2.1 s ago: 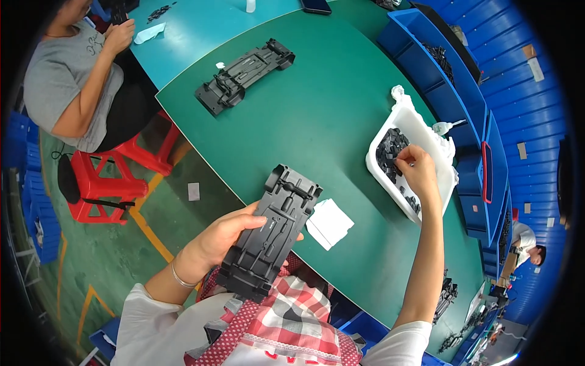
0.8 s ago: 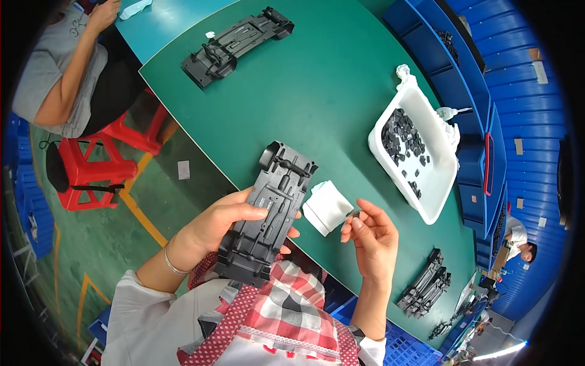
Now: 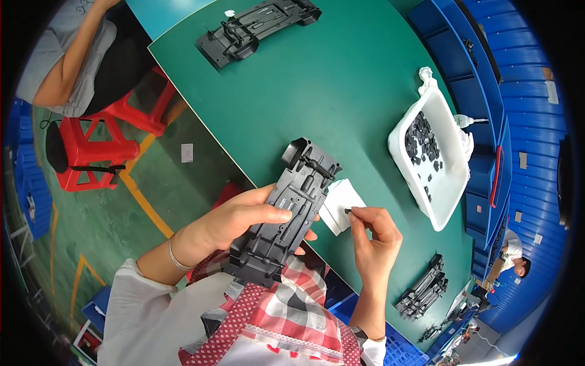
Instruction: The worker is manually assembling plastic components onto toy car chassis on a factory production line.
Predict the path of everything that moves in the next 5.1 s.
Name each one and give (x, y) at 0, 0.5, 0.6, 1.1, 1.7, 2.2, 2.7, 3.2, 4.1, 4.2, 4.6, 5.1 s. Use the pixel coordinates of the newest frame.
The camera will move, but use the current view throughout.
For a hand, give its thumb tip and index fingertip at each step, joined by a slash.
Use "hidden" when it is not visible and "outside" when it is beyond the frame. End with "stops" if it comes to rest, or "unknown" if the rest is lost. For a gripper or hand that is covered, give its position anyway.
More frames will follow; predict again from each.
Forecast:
black toy car chassis: (286, 211) (283, 210) (284, 210) (283, 205) (284, 204) (280, 208) (273, 208) (276, 209) (280, 208) stops
small black plastic part: (347, 210) (342, 208) (344, 208) (343, 207) (344, 207) (342, 194) (305, 153) (304, 149) hidden hidden hidden hidden
left hand: (289, 212)/(312, 200) (290, 211)/(312, 198) (288, 214)/(313, 197) (285, 213)/(313, 190) (275, 197)/(312, 190) (275, 181)/(311, 199) (274, 170)/(311, 192) (275, 167)/(311, 193) (277, 161)/(317, 187) (277, 160)/(317, 186) (279, 157)/(322, 183) (275, 162)/(318, 182)
right hand: (355, 217)/(356, 212) (352, 215)/(351, 212) (354, 215)/(353, 212) (352, 213)/(353, 210) (354, 213)/(353, 211) (348, 201)/(353, 195) (310, 158)/(309, 150) (312, 157)/(309, 151) (321, 153)/(320, 141) (331, 148)/(330, 134) (417, 157)/(420, 148) (423, 153)/(415, 149)

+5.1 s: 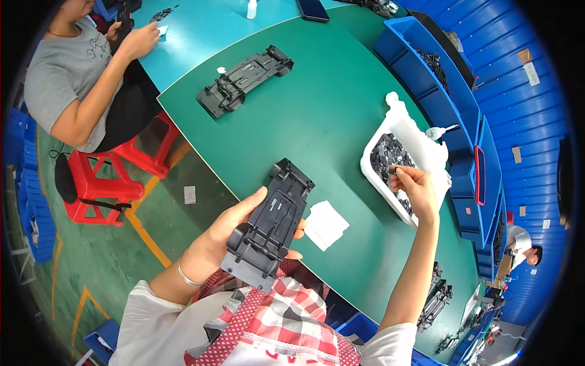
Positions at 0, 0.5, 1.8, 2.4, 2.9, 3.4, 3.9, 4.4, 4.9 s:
small black plastic part: (393, 169) (413, 173) (326, 227) (325, 227) (326, 228) (334, 219) (318, 202) (313, 202) (311, 204)
right hand: (397, 170)/(390, 168) (417, 178)/(411, 172) (333, 233)/(333, 228) (332, 234)/(331, 230) (334, 232)/(332, 230) (341, 224)/(342, 222) (318, 207)/(320, 201) (315, 208)/(316, 202) (314, 209)/(315, 204)

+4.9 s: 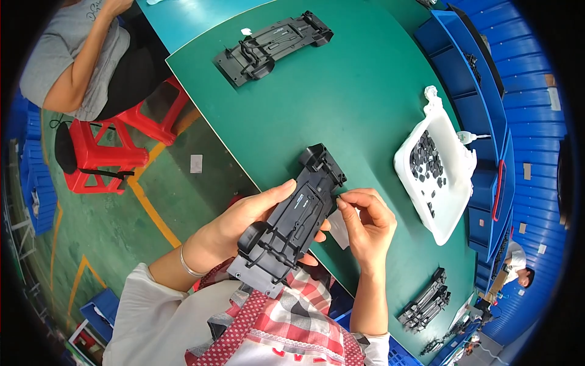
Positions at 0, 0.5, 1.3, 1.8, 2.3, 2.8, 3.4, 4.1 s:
black toy car chassis: (291, 221) (292, 221) (345, 244) (437, 299) (436, 297) (433, 304) stops
black toy car chassis: (273, 48) (273, 48) (273, 48) (273, 48) (273, 48) (265, 79) (276, 220) (294, 234)
small black plastic part: hidden hidden hidden hidden hidden hidden (436, 183) (355, 224)
right hand: (340, 203)/(343, 198) (341, 205)/(343, 196) (302, 286)/(379, 244) (417, 306)/(440, 314) (418, 295)/(440, 297) (445, 211)/(448, 204) (439, 186)/(441, 182) (365, 228)/(366, 222)

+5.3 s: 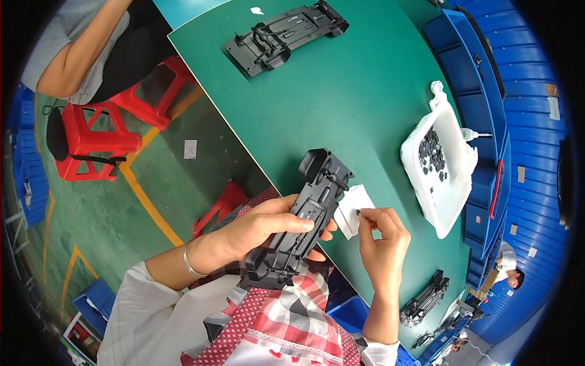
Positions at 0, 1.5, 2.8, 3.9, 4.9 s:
small black plastic part: (358, 212) (329, 170) (325, 165) hidden hidden
left hand: (309, 223)/(330, 210) (302, 189)/(328, 210) (305, 179)/(333, 206) (281, 174)/(324, 193) (282, 170)/(324, 189)
right hand: (366, 220)/(365, 214) (332, 179)/(333, 170) (332, 173)/(330, 165) (425, 172)/(427, 166) (450, 185)/(450, 176)

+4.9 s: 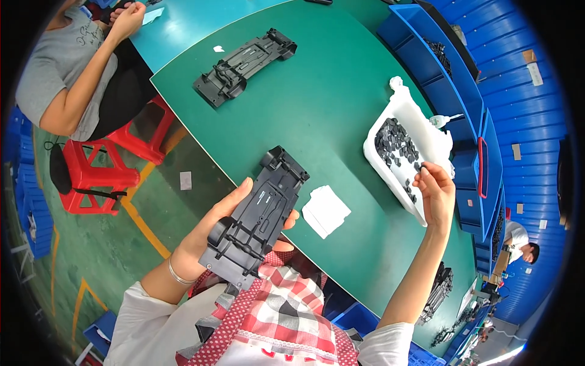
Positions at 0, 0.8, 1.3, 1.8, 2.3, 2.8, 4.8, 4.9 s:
small black plastic part: (420, 167) (338, 217) (335, 215) (331, 216) (330, 217) (332, 216) (304, 196) (303, 195)
right hand: (424, 171)/(422, 163) (341, 221)/(342, 216) (340, 220)/(341, 214) (338, 223)/(338, 219) (338, 224)/(336, 220) (341, 221)/(339, 216) (309, 201)/(310, 194) (309, 202)/(309, 195)

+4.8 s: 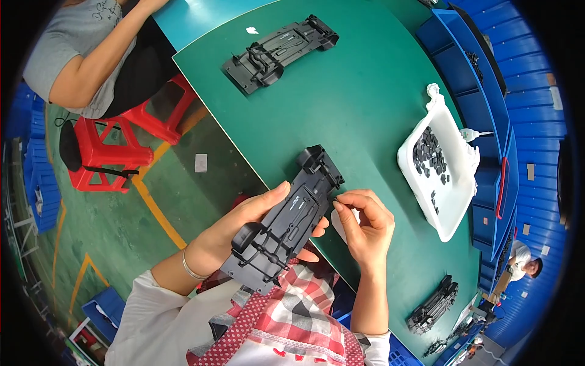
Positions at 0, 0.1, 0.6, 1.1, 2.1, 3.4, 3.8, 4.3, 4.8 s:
black toy car chassis: (284, 220) (283, 219) (286, 222) (289, 223) (289, 223) (285, 219) (301, 231) (379, 244) (425, 289)
left hand: (284, 182)/(321, 203) (283, 182)/(321, 203) (288, 182)/(325, 206) (292, 181)/(327, 204) (293, 182)/(327, 204) (284, 179)/(328, 196) (259, 245)/(305, 218) (369, 291)/(390, 227) (332, 60)/(324, 36)
right hand: (337, 206)/(340, 199) (337, 206)/(339, 200) (338, 205)/(341, 200) (340, 204)/(342, 198) (341, 204)/(340, 196) (365, 205)/(365, 201) (318, 257)/(334, 242) (326, 289)/(407, 240) (409, 299)/(435, 296)

